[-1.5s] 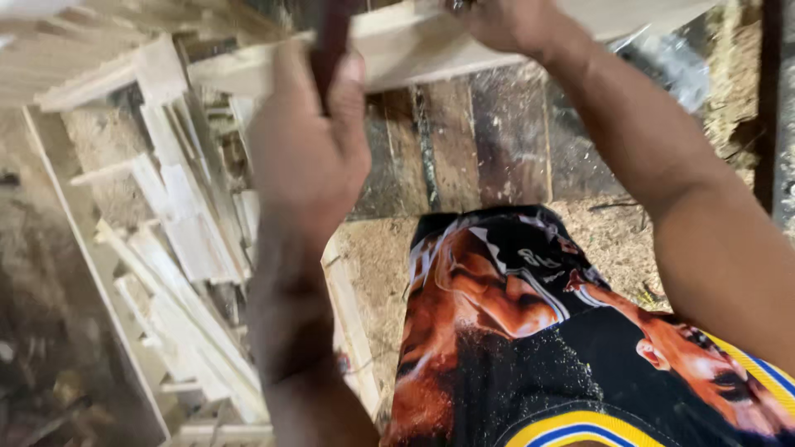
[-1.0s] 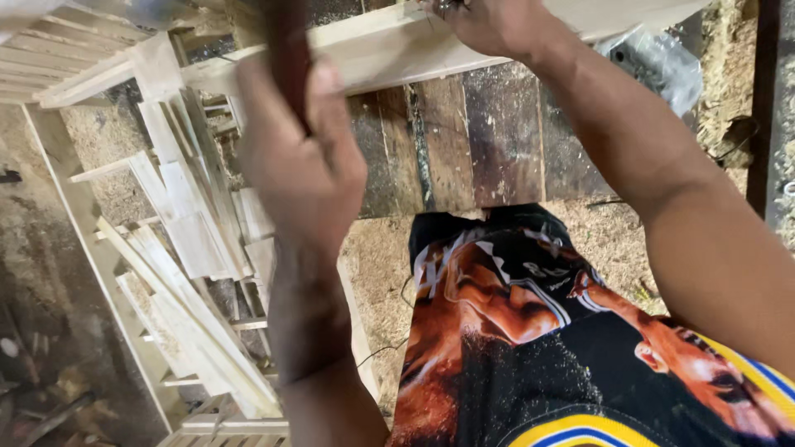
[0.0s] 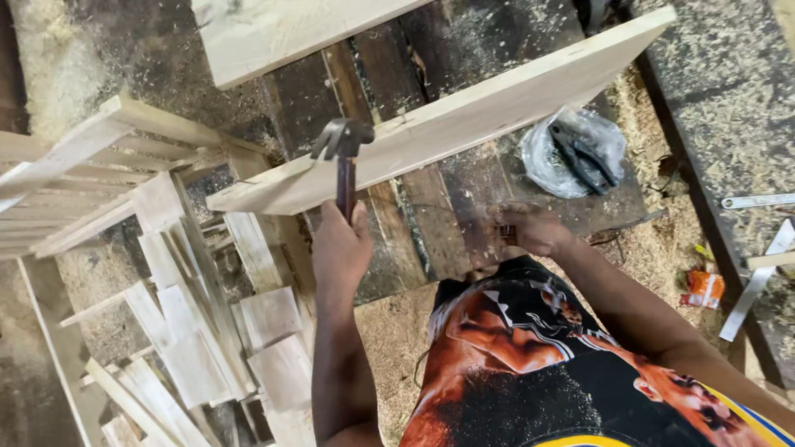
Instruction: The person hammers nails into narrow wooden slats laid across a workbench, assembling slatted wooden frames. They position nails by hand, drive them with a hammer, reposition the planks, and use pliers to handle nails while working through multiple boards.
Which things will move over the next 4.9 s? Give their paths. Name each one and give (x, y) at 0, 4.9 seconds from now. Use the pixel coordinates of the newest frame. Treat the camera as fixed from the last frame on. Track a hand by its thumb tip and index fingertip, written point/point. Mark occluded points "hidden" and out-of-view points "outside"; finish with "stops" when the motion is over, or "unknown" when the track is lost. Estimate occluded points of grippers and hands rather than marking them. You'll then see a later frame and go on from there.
claw hammer with dark red handle: (345, 171) (484, 33)
left hand: (361, 206)/(340, 213) (584, 71)/(548, 64)
right hand: (504, 225)/(492, 224) (550, 72)/(542, 61)

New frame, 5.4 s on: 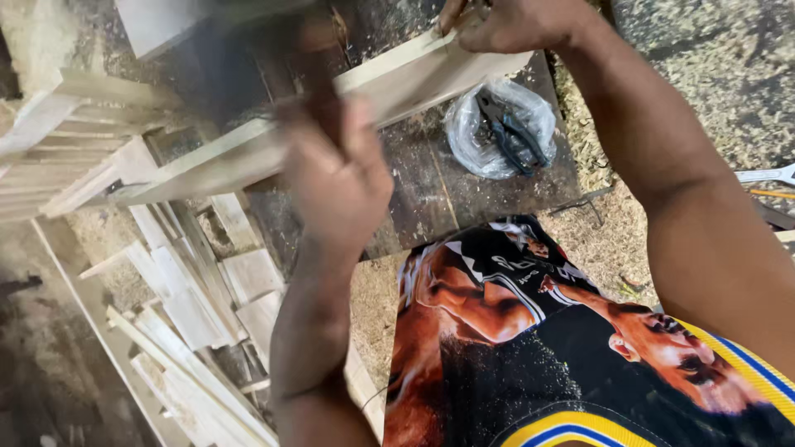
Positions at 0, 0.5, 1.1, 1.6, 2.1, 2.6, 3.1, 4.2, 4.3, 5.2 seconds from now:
claw hammer with dark red handle: (304, 68) (350, 45) (360, 56) (348, 74) (385, 227) (230, 259) (210, 114) (201, 116) stops
wide pale wooden board: (354, 106) (297, 131) (297, 131) (297, 131) (297, 131) (297, 131) (297, 131) (359, 185) (367, 194) (316, 215)
pliers with black and blue handles: (509, 129) (509, 129) (490, 114) (491, 123) (513, 121) (458, 208) (339, 263) (466, 372) (469, 382) (439, 359)
left hand: (370, 101)/(352, 100) (363, 82)/(342, 74) (366, 88)/(348, 76) (351, 86)/(335, 69) (386, 249)/(378, 247) (239, 276)/(237, 274) (194, 144)/(192, 133) (331, 245)/(331, 238) (339, 257)/(339, 256) (396, 349)/(395, 323)
right hand: (464, 36)/(446, 21) (547, 28)/(558, 42) (489, 137)/(497, 117) (506, 140)/(523, 104) (534, 115)/(546, 95) (525, 163)/(517, 152) (400, 232)/(404, 218) (471, 345)/(473, 344) (476, 353)/(478, 353) (454, 327)/(456, 328)

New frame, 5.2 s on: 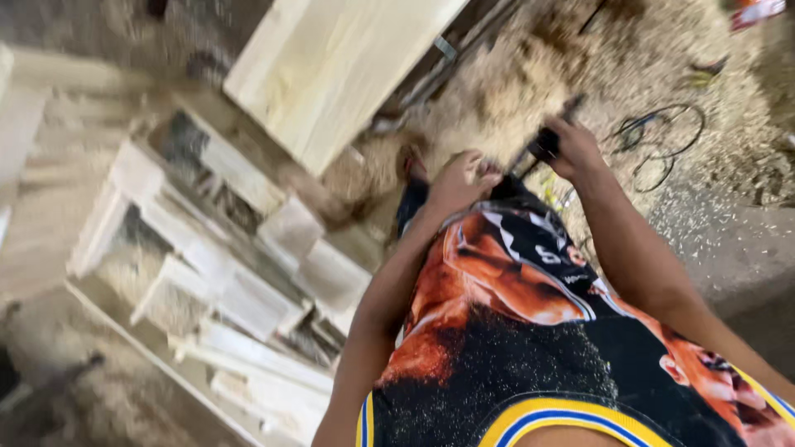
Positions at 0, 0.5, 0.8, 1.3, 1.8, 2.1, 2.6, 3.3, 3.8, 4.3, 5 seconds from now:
pliers with black and blue handles: (549, 137) (404, 161) (370, 192) (359, 187) (359, 181) (361, 180) (369, 177) (392, 180) (433, 109) (426, 110) (434, 89)
left hand: (487, 175)/(471, 152) (404, 189)/(402, 195) (360, 223)/(359, 222) (350, 215)/(354, 212) (351, 206)/(355, 200) (353, 206)/(348, 192) (357, 207)/(354, 202) (375, 209)/(368, 203) (420, 143)/(419, 141) (417, 134)/(410, 136) (419, 122)/(416, 119)
right hand: (545, 116)/(549, 118) (401, 168)/(399, 154) (370, 201)/(366, 186) (361, 192)/(360, 180) (355, 186)/(358, 174) (351, 181)/(356, 177) (341, 184)/(352, 186) (360, 190)/(369, 202) (419, 121)/(418, 116) (419, 113)/(414, 122) (423, 90)/(428, 100)

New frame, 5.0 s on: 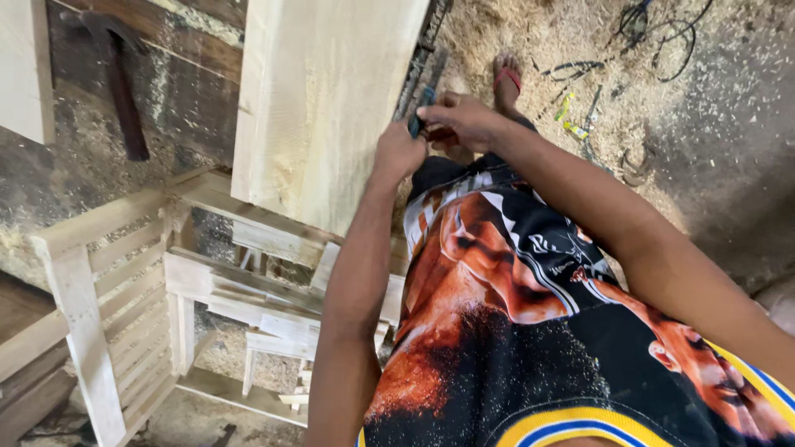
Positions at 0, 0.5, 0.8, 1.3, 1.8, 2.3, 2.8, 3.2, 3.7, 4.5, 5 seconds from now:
pliers with black and blue handles: (426, 99) (428, 99) (431, 97) (430, 102) (470, 66) outside outside outside outside outside outside
left hand: (423, 136)/(418, 132) (427, 138)/(418, 129) (431, 144)/(421, 133) (429, 145)/(422, 141) (467, 120)/(452, 126) outside/(470, 1) outside outside outside outside outside
right hand: (418, 110)/(425, 113) (419, 113)/(425, 117) (421, 111)/(427, 115) (398, 129)/(402, 137) (452, 93)/(464, 110) outside outside outside outside outside outside

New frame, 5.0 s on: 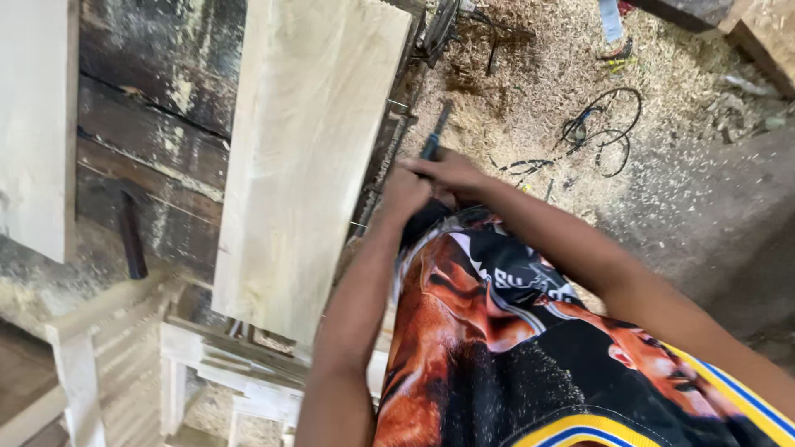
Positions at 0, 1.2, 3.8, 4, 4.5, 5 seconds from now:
wide pale wooden board: (308, 161) (308, 161) (320, 121) (323, 135) (301, 122) (204, 167)
pliers with black and blue handles: (432, 142) outside hidden hidden hidden hidden
left hand: (428, 175)/(427, 172) outside (327, 257)/(288, 257) (302, 239)/(269, 239) (288, 253)/(258, 234) (135, 204)/(126, 236)
right hand: (407, 161)/(416, 175) outside unknown

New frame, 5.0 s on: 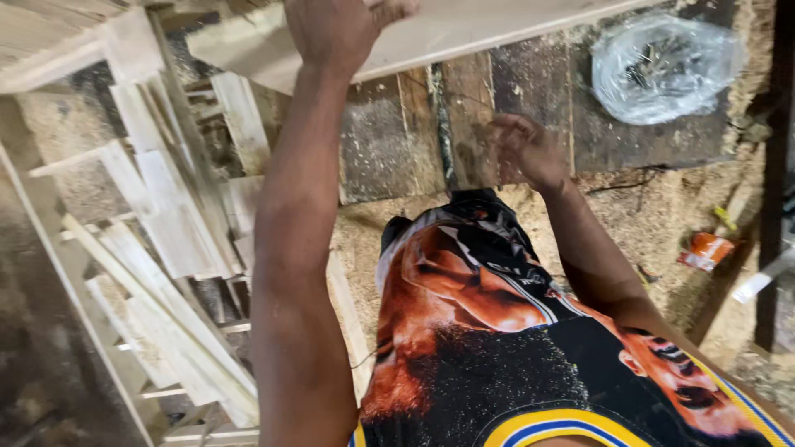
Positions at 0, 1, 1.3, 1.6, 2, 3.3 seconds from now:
wide pale wooden board: (435, 31) (325, 116) (233, 211) (234, 259) (233, 244) (231, 257)
left hand: (422, 7)/(360, 5) (233, 174)/(224, 196) (209, 274)/(233, 288) (241, 314)/(266, 329) (244, 288)/(266, 298) (289, 221)/(287, 224)
right hand: (503, 131)/(495, 117) (418, 147)/(408, 123) (323, 221)/(317, 206) (304, 255)/(303, 243) (291, 238)/(296, 224) (333, 249)/(333, 236)

